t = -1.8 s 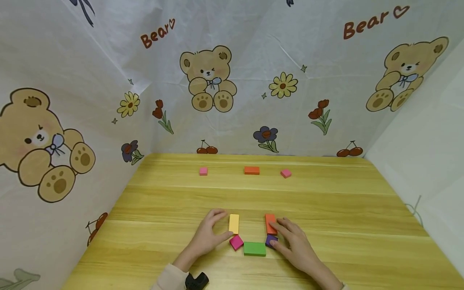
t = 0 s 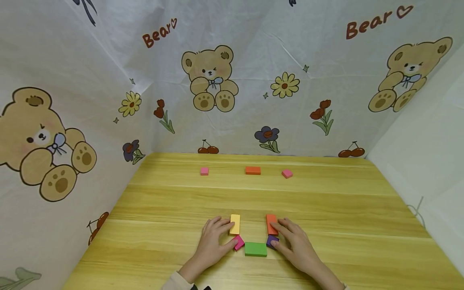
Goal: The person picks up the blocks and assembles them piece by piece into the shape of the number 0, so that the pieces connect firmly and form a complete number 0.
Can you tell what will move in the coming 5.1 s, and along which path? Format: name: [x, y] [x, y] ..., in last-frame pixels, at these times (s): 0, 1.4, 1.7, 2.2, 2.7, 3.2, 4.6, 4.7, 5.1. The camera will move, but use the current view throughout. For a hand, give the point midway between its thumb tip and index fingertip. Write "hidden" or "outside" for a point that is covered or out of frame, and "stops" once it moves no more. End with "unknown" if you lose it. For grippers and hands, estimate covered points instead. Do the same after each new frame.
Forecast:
small pink square block: [287, 173] [287, 173] [287, 173] [287, 173] [287, 176] [288, 176] [269, 202] [268, 204] [268, 206]

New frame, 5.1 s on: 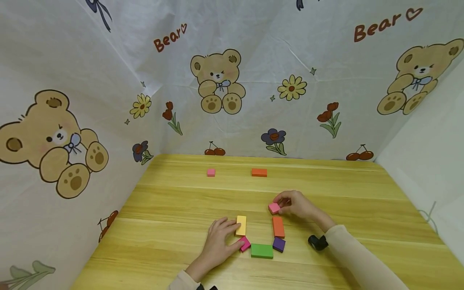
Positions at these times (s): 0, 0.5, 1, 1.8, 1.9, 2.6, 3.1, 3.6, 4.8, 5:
right hand: [280, 208] [279, 210] [279, 211] [286, 198] [287, 199] [284, 223] [281, 230] [279, 227] stops

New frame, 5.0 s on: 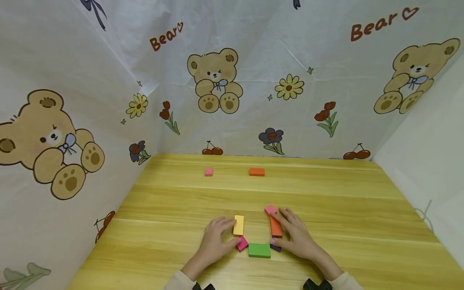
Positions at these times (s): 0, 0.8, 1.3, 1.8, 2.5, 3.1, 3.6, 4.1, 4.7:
small pink square block: [209, 172] [209, 172] [209, 171] [211, 175] [218, 174] [230, 187] [238, 200] [241, 206] [242, 210]
left hand: [241, 231] [207, 175] [210, 172] [212, 175] [219, 176] [232, 188] [240, 201] [244, 207] [244, 210]

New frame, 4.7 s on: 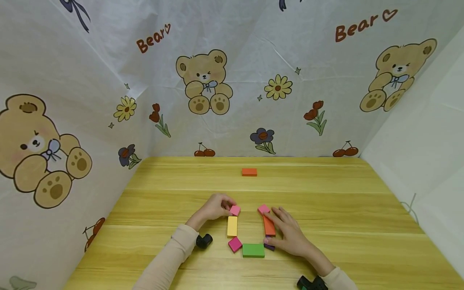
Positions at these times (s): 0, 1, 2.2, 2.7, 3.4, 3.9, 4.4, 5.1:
left hand: [237, 211] [236, 210] [238, 223] [239, 228] unknown

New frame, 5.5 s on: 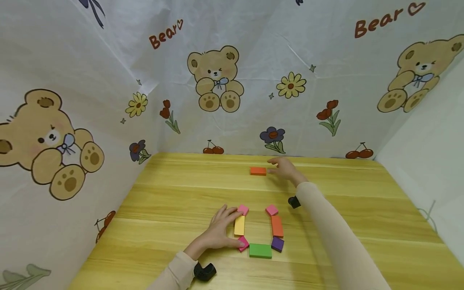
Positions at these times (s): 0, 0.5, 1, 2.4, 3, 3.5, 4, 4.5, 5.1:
orange rectangular block: [258, 171] [258, 171] [259, 171] [262, 190] [258, 199] [256, 202] [255, 204] [255, 204] hidden
right hand: [271, 167] [267, 172] [268, 172] [272, 192] [269, 200] [267, 203] stops

